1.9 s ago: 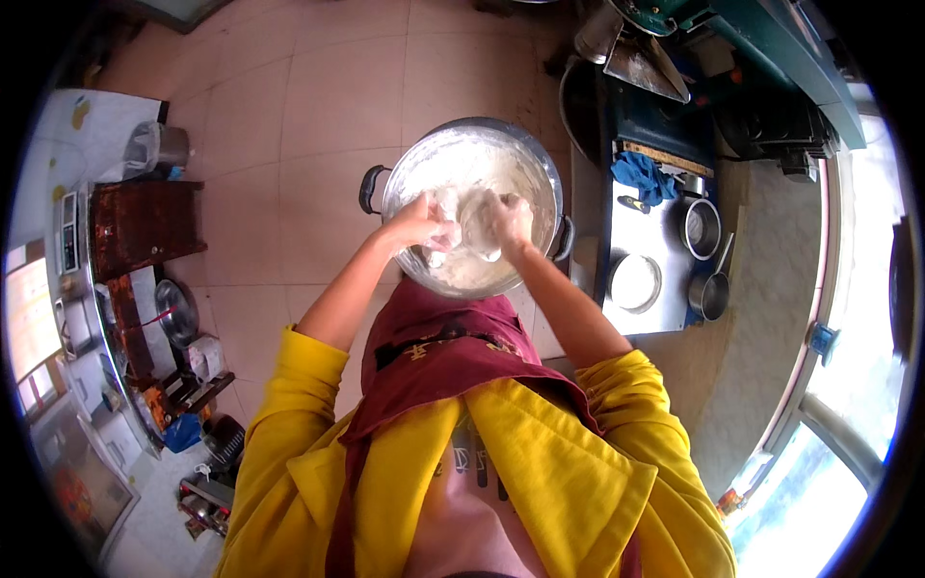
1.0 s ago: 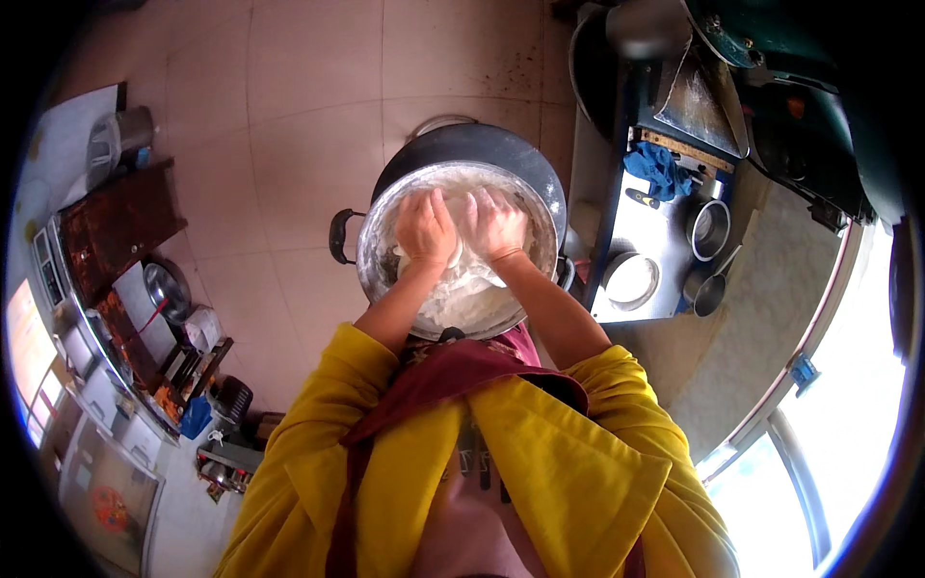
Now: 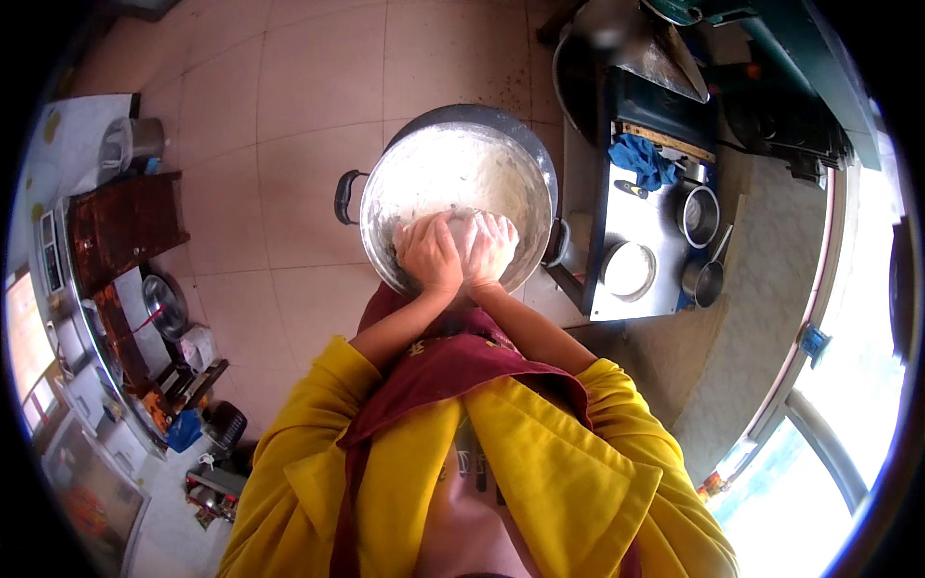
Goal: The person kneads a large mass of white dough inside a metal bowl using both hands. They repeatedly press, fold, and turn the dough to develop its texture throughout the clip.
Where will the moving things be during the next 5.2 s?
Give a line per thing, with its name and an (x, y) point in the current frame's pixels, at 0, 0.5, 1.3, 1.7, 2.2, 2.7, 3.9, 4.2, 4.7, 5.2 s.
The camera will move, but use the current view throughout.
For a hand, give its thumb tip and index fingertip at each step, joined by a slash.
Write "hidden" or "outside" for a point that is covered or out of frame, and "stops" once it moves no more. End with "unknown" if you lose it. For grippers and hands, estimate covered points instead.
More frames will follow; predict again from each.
white dough mass: (457, 237) (456, 222) (459, 236) (459, 234) (458, 228) (462, 213) (461, 227) (462, 222) (461, 205) (463, 231)
left hand: (445, 221)/(449, 218) (440, 183)/(439, 193) (444, 184)/(439, 194) (444, 221)/(446, 215) (445, 187)/(441, 195) (447, 159)/(438, 178) (435, 193)/(435, 208) (434, 173)/(430, 189) (409, 201)/(413, 178) (451, 220)/(442, 194)
right hand: (466, 223)/(467, 218) (458, 182)/(466, 183) (454, 196)/(466, 195) (456, 227)/(462, 215) (458, 190)/(462, 188) (453, 169)/(463, 179) (452, 192)/(456, 194) (458, 171)/(463, 187) (500, 211)/(514, 197) (471, 217)/(480, 217)

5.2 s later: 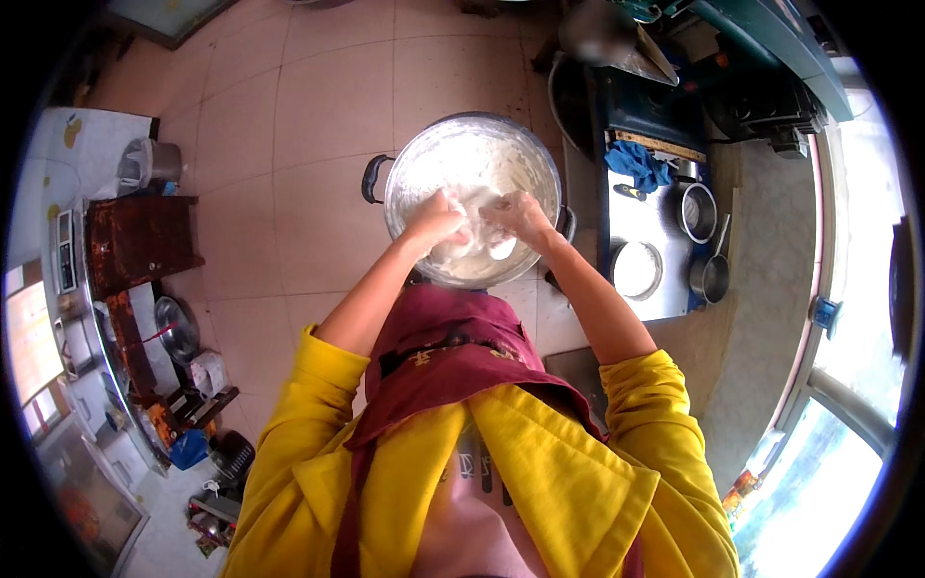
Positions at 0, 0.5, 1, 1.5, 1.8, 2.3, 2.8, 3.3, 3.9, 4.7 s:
white dough mass: (476, 228) (466, 210) (474, 223) (474, 214) (473, 230) (471, 241) (473, 240) (474, 208) (477, 232) (478, 209)
left hand: (464, 216)/(454, 197) (453, 184)/(446, 178) (463, 180)/(461, 192) (461, 154)/(458, 165) (464, 181)/(465, 191) (475, 215)/(471, 218) (465, 198)/(460, 208) (446, 132)/(457, 162) (461, 213)/(465, 217) (456, 171)/(454, 187)
right hand: (482, 213)/(491, 216) (470, 203)/(472, 181) (478, 194)/(478, 200) (478, 173)/(485, 178) (466, 200)/(480, 205) (479, 224)/(480, 225) (476, 203)/(478, 209) (461, 165)/(461, 168) (476, 225)/(479, 212) (471, 170)/(480, 186)

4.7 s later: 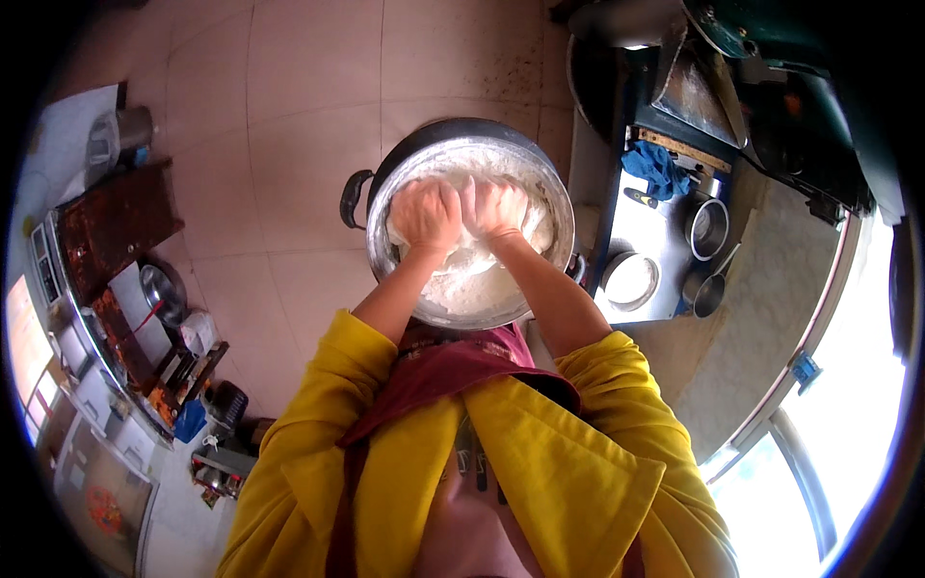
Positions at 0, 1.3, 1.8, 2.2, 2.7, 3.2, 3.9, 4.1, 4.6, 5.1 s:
white dough mass: (470, 228) (449, 241) (473, 232) (479, 220) (455, 238) (455, 236) (461, 225) (472, 248) (464, 253) (465, 213)
large metal bowl with black handles: (471, 234) (471, 234) (471, 234) (471, 234) (461, 242) (455, 257) (464, 246) (466, 247) (465, 255) (464, 237)
left hand: (447, 184)/(444, 198) (438, 227)/(409, 212) (446, 247)/(424, 236) (414, 268)/(406, 248) (386, 218)/(375, 190) (384, 232)/(378, 208) (387, 213)/(378, 187) (386, 210)/(377, 188) (386, 226)/(379, 204) (384, 212)/(376, 189)
right hand: (465, 181)/(474, 195) (448, 206)/(483, 191) (474, 181)/(482, 183) (479, 166)/(488, 175) (426, 220)/(448, 213) (423, 220)/(435, 204) (418, 178)/(440, 173) (417, 227)/(442, 214) (412, 256)/(429, 233) (405, 188)/(425, 185)

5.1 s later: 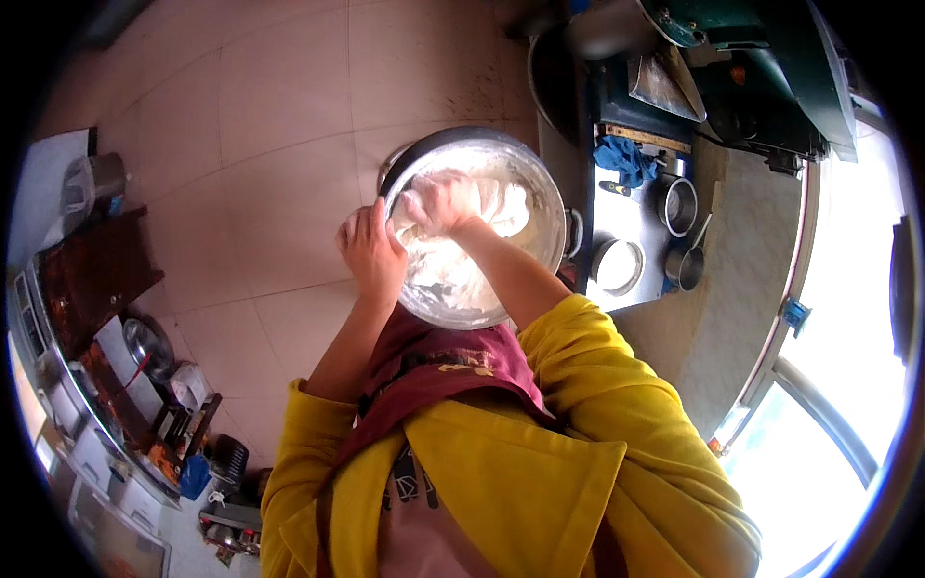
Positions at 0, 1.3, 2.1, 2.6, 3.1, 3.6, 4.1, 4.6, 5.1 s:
white dough mass: (465, 217) (469, 237) (459, 230) (464, 244) (447, 254) (455, 235) (460, 258) (456, 266) (451, 243)
large metal bowl with black handles: (474, 234) (472, 241) (473, 236) (472, 238) (472, 253) (473, 247) (469, 233) (466, 243) (469, 249)
left hand: (389, 224)/(381, 201) (387, 235)/(377, 215) (396, 257)/(377, 239) (393, 228)/(380, 210) (392, 264)/(383, 248) (395, 260)/(388, 246) (388, 244)/(376, 224) (385, 252)/(375, 240) (389, 264)/(380, 251)
right hand: (406, 199)/(424, 195) (413, 245)/(421, 230) (409, 209)/(412, 196) (465, 208)/(472, 205) (433, 229)/(438, 215) (449, 178)/(454, 182) (440, 233)/(454, 217) (435, 257)/(436, 237) (428, 205)/(427, 204)

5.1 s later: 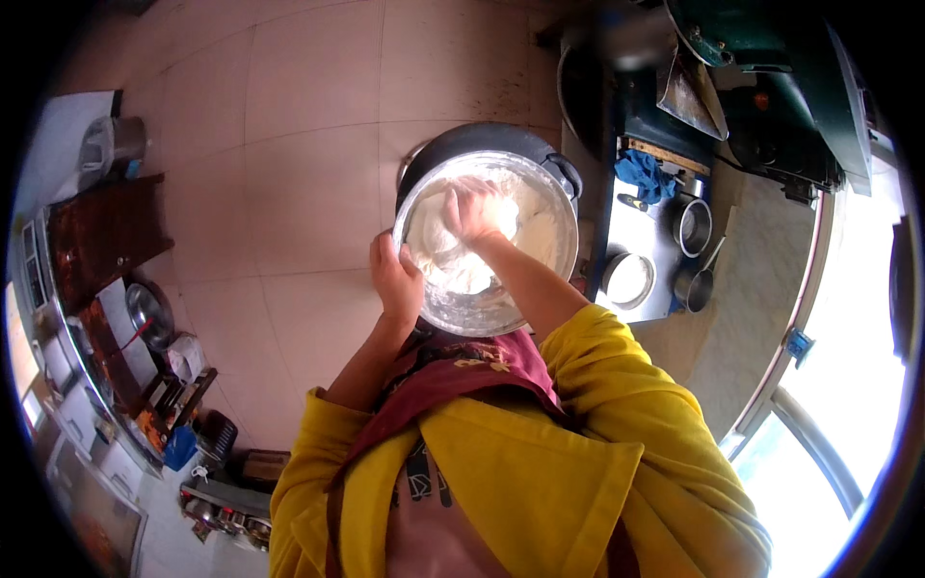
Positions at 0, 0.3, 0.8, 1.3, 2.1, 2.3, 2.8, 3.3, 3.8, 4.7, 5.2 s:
white dough mass: (468, 236) (470, 223) (476, 259) (469, 256) (467, 255) (468, 257) (468, 254) (469, 245) (471, 265) (470, 254) (467, 235)
left hand: (404, 249)/(397, 236) (423, 224)/(404, 202) (470, 252)/(468, 244) (465, 224)/(462, 225) (464, 206)/(452, 217) (463, 242)/(459, 237) (464, 237)/(465, 233) (461, 200)/(455, 208) (467, 224)/(455, 228) (465, 227)/(462, 223) (467, 184)/(456, 197)
right hand: (449, 195)/(448, 194) (440, 180)/(447, 183) (479, 241)/(483, 236) (476, 228)/(477, 226) (462, 218)/(470, 220) (471, 243)/(480, 238) (478, 239)/(483, 231) (478, 202)/(479, 200) (468, 237)/(477, 233) (478, 218)/(482, 208) (470, 188)/(480, 191)

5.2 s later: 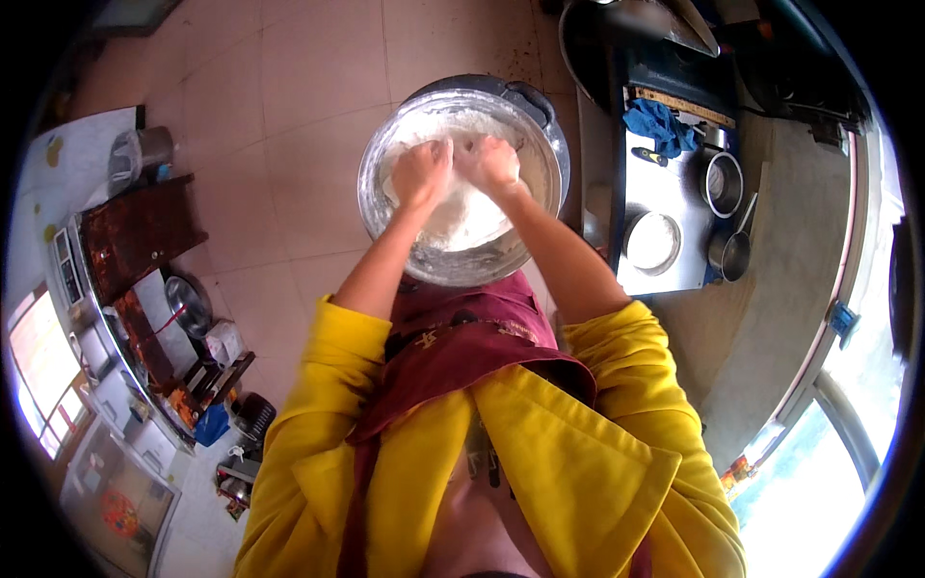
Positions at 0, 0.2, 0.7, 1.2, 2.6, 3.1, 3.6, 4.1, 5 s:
white dough mass: (457, 197) (456, 220) (458, 223) (458, 210) (473, 211) (466, 205) (461, 188) (466, 212) (469, 208)
left hand: (447, 144)/(442, 159) (446, 172)/(439, 181) (442, 194)/(447, 195) (454, 169)/(450, 168) (449, 184)/(453, 188) (445, 171)/(440, 173) (435, 130)/(436, 142) (447, 174)/(446, 178) (458, 157)/(451, 168)
right hand: (454, 148)/(469, 152) (447, 197)/(462, 186) (462, 198)/(469, 188) (464, 171)/(473, 180) (456, 194)/(460, 190) (455, 165)/(463, 163) (457, 132)/(463, 134) (460, 185)/(469, 179) (480, 158)/(484, 169)

